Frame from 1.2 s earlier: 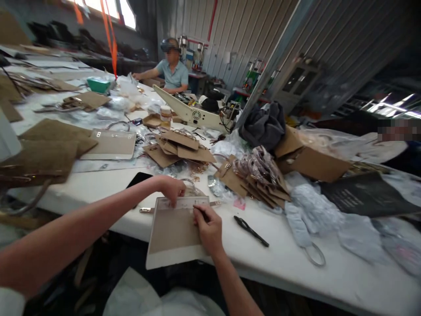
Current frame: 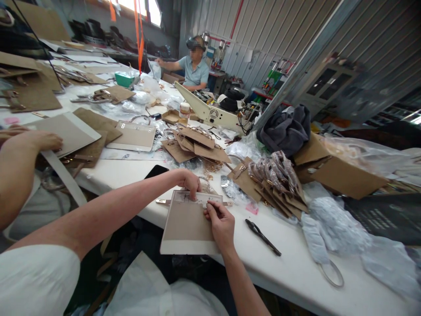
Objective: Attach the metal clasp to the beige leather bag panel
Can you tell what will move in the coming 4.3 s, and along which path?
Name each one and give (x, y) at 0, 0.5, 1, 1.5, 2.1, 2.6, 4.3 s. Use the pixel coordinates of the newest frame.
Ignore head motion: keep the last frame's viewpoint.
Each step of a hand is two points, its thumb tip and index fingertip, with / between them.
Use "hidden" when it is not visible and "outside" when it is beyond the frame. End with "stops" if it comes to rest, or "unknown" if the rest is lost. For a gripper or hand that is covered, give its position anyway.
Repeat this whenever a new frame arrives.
black metal hand tool: (262, 238) (262, 238) (262, 238) (262, 238) (262, 238) (262, 238) (227, 205)
right hand: (208, 204)/(207, 202) (205, 203)/(200, 202) (204, 200)/(198, 197) (202, 204)/(197, 201) (201, 203)/(196, 202) (203, 209)/(196, 206) (227, 188)/(225, 200)

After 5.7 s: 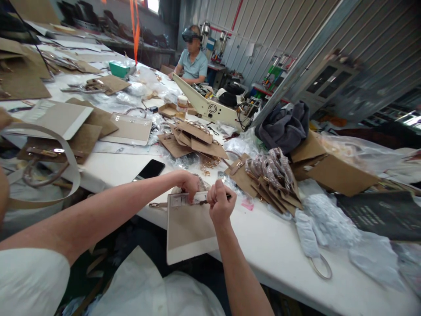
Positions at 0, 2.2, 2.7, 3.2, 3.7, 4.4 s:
black metal hand tool: (214, 199) (198, 188) (207, 194) (205, 194) (204, 188) (208, 201)
right hand: (219, 181)/(218, 201) (200, 156)/(206, 174) (227, 174)/(222, 195) (223, 176)/(219, 196) (218, 157)/(219, 177) (225, 184)/(220, 203)

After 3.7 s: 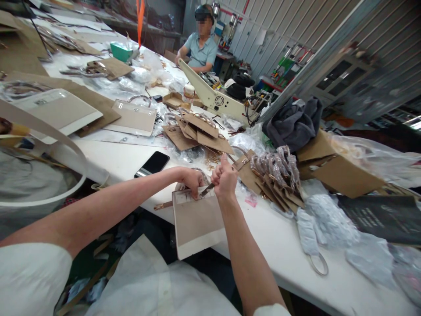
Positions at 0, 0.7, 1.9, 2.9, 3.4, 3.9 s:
black metal hand tool: (214, 184) (218, 198) (196, 187) (204, 193) (199, 182) (204, 192)
left hand: (196, 203)/(200, 198) (194, 202)/(199, 199) (194, 200)/(199, 194) (193, 201)/(195, 197) (193, 200)/(194, 191) (194, 199)/(196, 197)
right hand: (228, 153)/(226, 174) (235, 181)/(227, 200) (195, 153)/(202, 171) (217, 170)/(217, 191) (200, 148)/(207, 168) (212, 170)/(212, 191)

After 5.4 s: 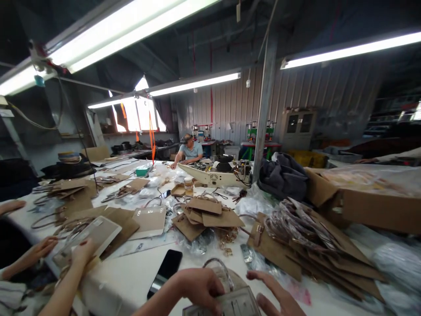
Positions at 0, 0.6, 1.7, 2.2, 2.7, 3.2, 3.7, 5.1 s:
beige leather bag panel: (224, 307) outside outside outside outside outside outside outside
small metal clasp piece: hidden hidden (263, 310) (258, 305) (288, 289) outside outside hidden
left hand: outside/(212, 309) outside (217, 292)/(217, 287) (207, 304)/(210, 287) (205, 295)/(208, 281) (205, 287)/(207, 278) (194, 292)/(192, 280) outside

